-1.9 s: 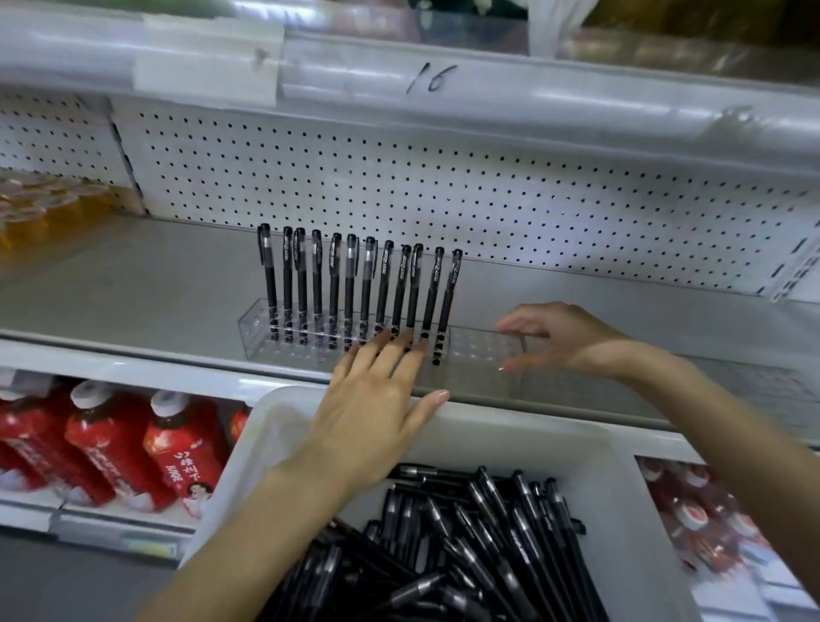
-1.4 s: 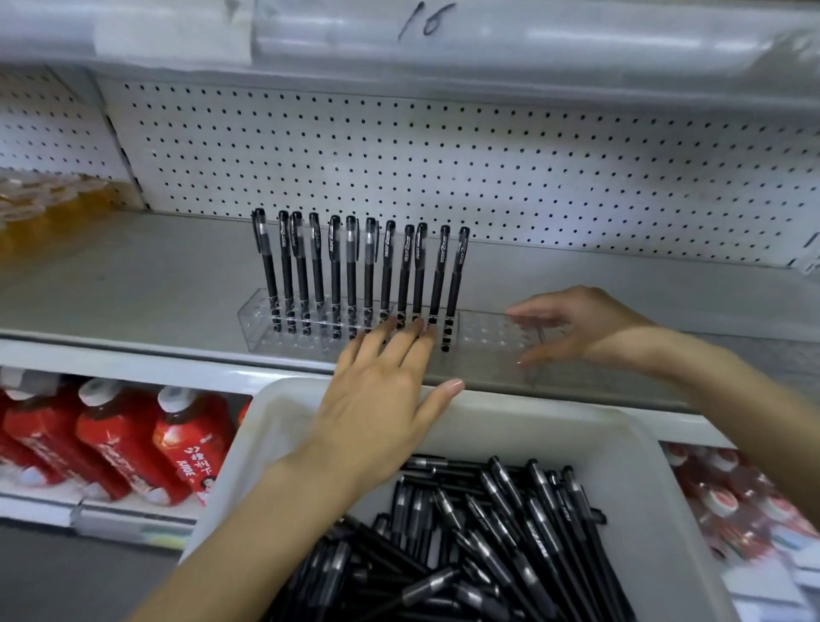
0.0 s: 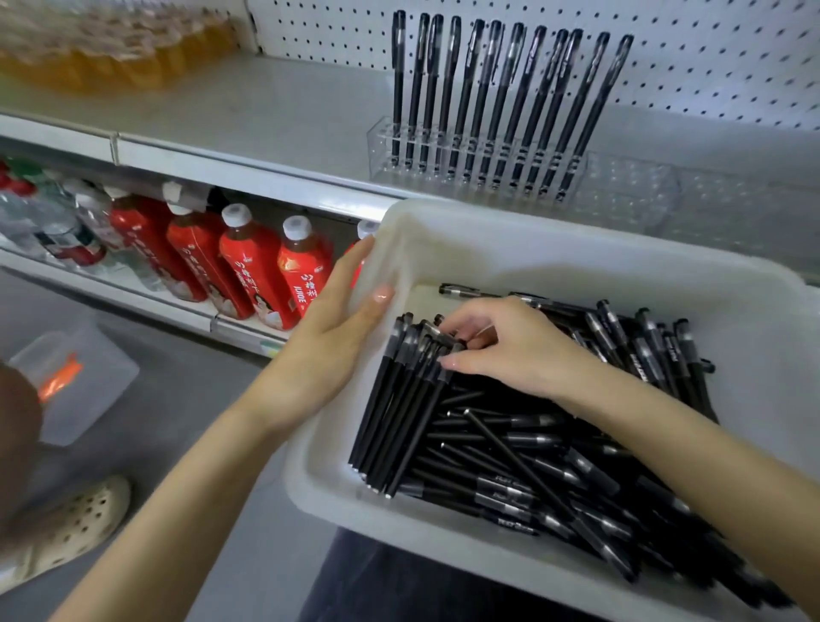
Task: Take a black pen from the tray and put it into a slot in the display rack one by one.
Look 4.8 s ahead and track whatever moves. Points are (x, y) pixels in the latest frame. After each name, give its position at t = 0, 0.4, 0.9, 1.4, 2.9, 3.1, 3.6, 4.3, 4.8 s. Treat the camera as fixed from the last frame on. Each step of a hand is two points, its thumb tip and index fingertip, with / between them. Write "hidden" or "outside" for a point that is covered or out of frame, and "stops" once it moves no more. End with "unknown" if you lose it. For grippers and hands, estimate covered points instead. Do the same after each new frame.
black pen: (422, 421) (424, 420) (404, 431) (442, 385) (616, 117) stops
black pen: hidden hidden hidden hidden hidden hidden (422, 437) (420, 430) (602, 219)
left hand: (389, 283)/(381, 229) (389, 279)/(376, 227) (367, 271)/(381, 250) (391, 184)/(391, 169) (614, 195)/(586, 163) (609, 187)/(590, 129) (409, 293)/(391, 237) (397, 295)/(409, 259) (524, 202)/(512, 128)
right hand: (433, 361)/(430, 330) (446, 342)/(450, 319) (434, 350)/(433, 334) (498, 285)/(512, 250) (620, 90)/(650, 25) (644, 100)/(672, 41) (429, 337)/(432, 300) (440, 345)/(432, 319) (567, 180)/(586, 135)

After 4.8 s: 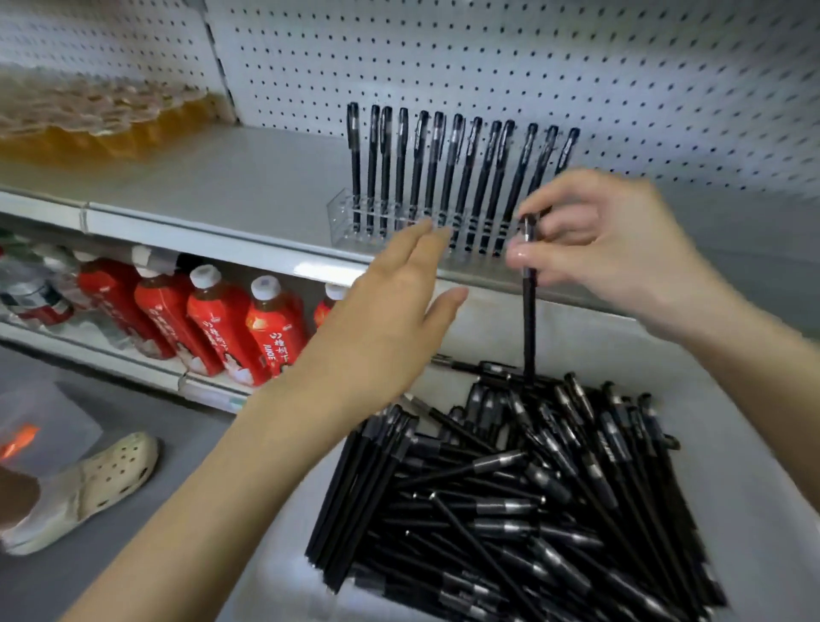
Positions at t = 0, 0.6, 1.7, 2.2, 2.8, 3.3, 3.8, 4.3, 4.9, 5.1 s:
black pen: (529, 300) (664, 142) (574, 196) stops
black pen: hidden hidden hidden hidden (375, 505) (372, 512) (372, 503) (372, 498) (379, 470) (409, 305)
left hand: (463, 279)/(451, 211) (564, 280)/(534, 249) (564, 277)/(536, 244) (553, 244)/(528, 198) (339, 369)/(351, 332) (333, 377)/(365, 369) (328, 377)/(361, 370) (332, 379)/(364, 370) (334, 314)/(324, 275) (324, 224)/(331, 186)
right hand: (503, 257)/(515, 219) (678, 100)/(747, 75) (561, 177)/(576, 123) (585, 166)/(623, 92) (386, 413)/(393, 378) (370, 444)/(381, 396) (376, 423)/(371, 393) (374, 413)/(377, 410) (394, 374)/(385, 343) (466, 255)/(459, 217)

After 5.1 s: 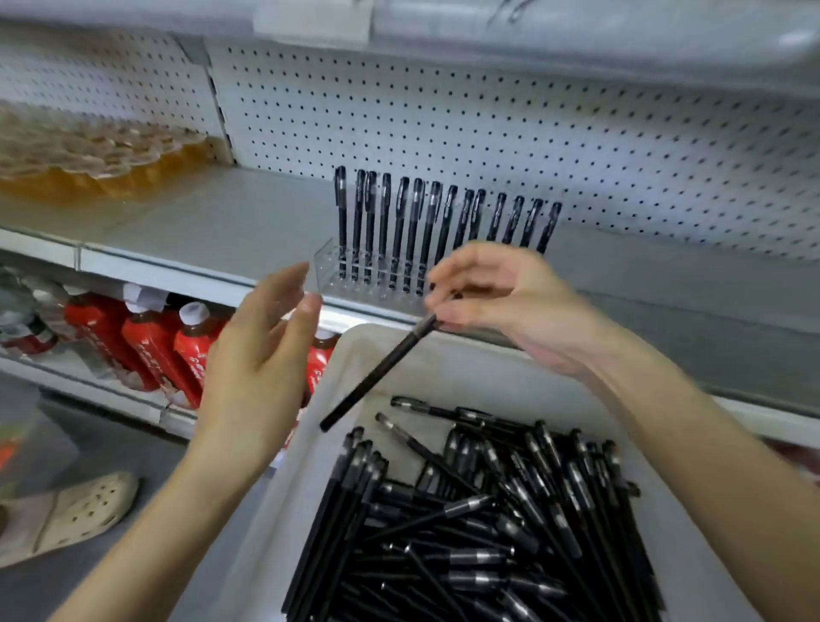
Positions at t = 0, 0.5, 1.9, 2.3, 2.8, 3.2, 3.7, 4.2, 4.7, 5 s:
black pen: (383, 368) (625, 214) (554, 260) stops
black pen: hidden hidden hidden hidden (325, 515) (314, 510) (315, 485) (315, 484) (315, 490) (314, 497)
left hand: (308, 291)/(316, 254) (533, 313)/(517, 296) (431, 345)/(428, 281) (311, 420)/(323, 382) (307, 414)/(335, 409) (297, 414)/(326, 402) (298, 387)/(325, 389) (299, 388)/(328, 389) (303, 386)/(332, 385) (273, 317)/(293, 322)
right hand: (437, 321)/(431, 285) (648, 178)/(690, 140) (517, 242)/(530, 191) (343, 439)/(350, 404) (335, 462)/(338, 432) (315, 458)/(327, 432) (317, 420)/(337, 415) (325, 421)/(330, 406) (316, 420)/(333, 417) (331, 433)/(339, 426)

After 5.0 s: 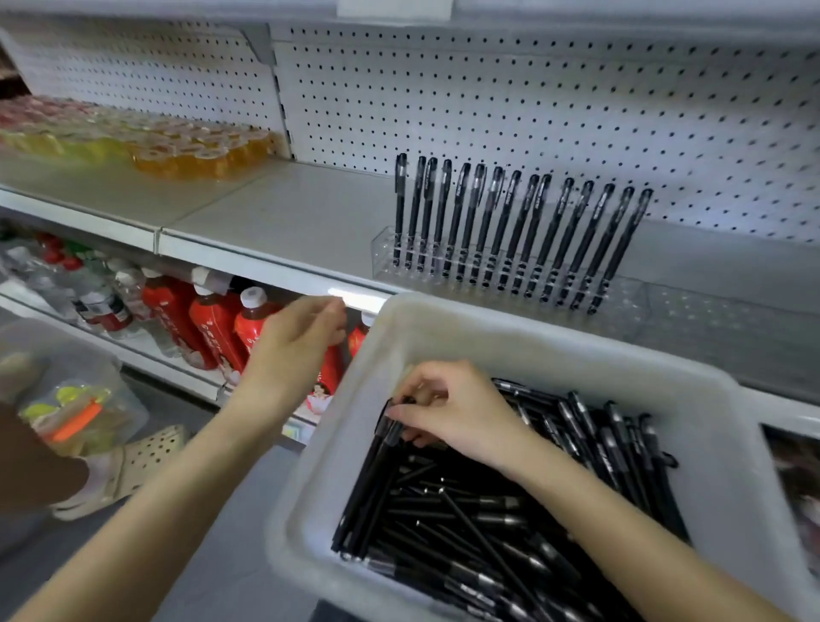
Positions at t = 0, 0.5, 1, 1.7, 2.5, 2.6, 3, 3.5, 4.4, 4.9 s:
black pen: (369, 477) (600, 295) (703, 218) (652, 258) (653, 251) stops
black pen: hidden hidden hidden hidden hidden hidden (385, 493) (380, 488) (412, 450) (756, 236)
left hand: (339, 298)/(356, 304) (496, 248)/(493, 253) (569, 305)/(559, 293) (579, 312)/(563, 297) (469, 316)/(448, 275) (419, 346)/(401, 301) (360, 402)/(381, 398) (358, 392)/(383, 393) (362, 270)/(382, 273) (658, 326)/(644, 271)
right hand: (387, 415)/(396, 409) (651, 243)/(650, 213) (740, 167)/(774, 131) (663, 217)/(668, 170) (591, 297)/(593, 253) (496, 367)/(488, 337) (402, 412)/(403, 391) (401, 426)/(396, 407) (445, 374)/(453, 341) (789, 202)/outside

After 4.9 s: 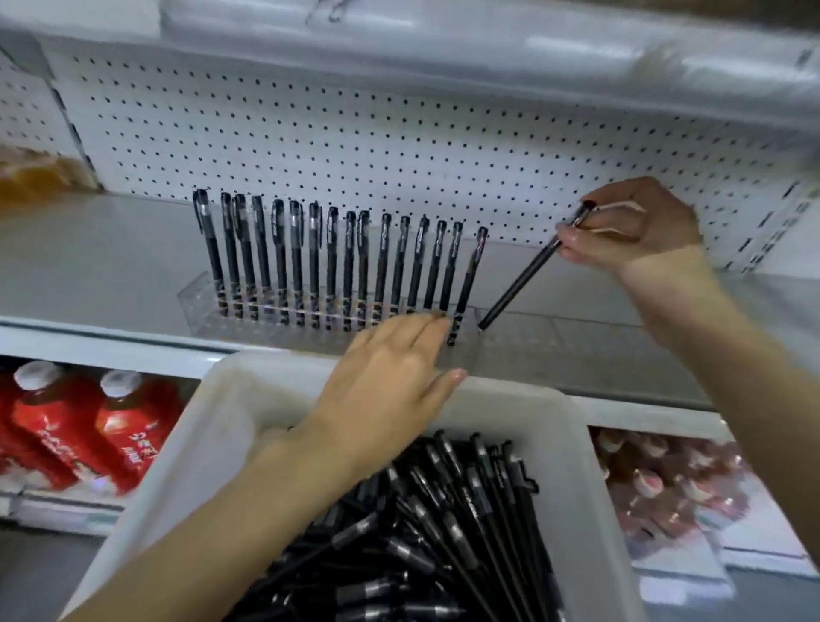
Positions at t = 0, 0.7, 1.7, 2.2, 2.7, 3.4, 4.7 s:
black pen: (536, 265) (518, 272) (507, 281) stops
black pen: hidden hidden hidden hidden (217, 616) (195, 617) (574, 256)
left hand: (470, 361)/(457, 304) (503, 380)/(491, 337) (506, 372)/(486, 335) (300, 429)/(310, 346) (115, 532)/(139, 441) (97, 530)/(131, 440) (534, 373)/(515, 314)
right hand: (556, 233)/(590, 204) (518, 255)/(537, 220) (504, 277)/(510, 232) (402, 357)/(401, 318) (235, 503)/(248, 482) (209, 527)/(208, 503) (587, 229)/(607, 207)

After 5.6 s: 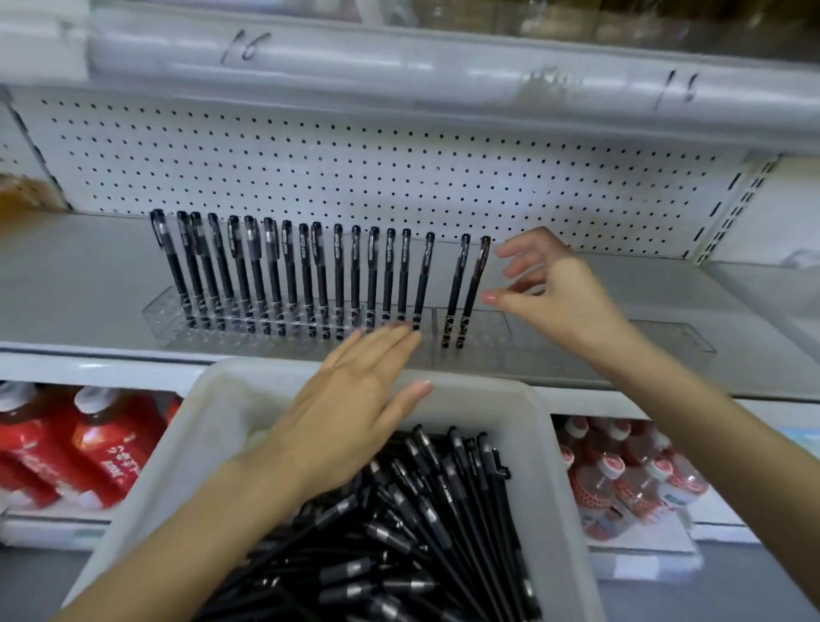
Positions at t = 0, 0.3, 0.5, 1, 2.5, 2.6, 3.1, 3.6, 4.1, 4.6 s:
black pen: hidden hidden hidden (182, 613) (258, 442) (335, 382) (538, 272) (499, 282) (488, 293) (482, 306)
left hand: (436, 380)/(430, 312) (248, 453)/(259, 367) (136, 498)/(150, 418) (92, 532)/(118, 448) (109, 388)/(148, 349) (210, 367)/(237, 332) (504, 366)/(484, 326) (488, 371)/(463, 330) (492, 368)/(471, 323) (418, 369)/(407, 308)
right hand: (475, 291)/(494, 253) (313, 414)/(322, 372) (231, 490)/(244, 458) (184, 536)/(199, 496) (280, 381)/(287, 353) (360, 326)/(369, 300) (563, 230)/(589, 216) (510, 248)/(526, 229) (481, 266)/(487, 230) (461, 262)/(475, 221)

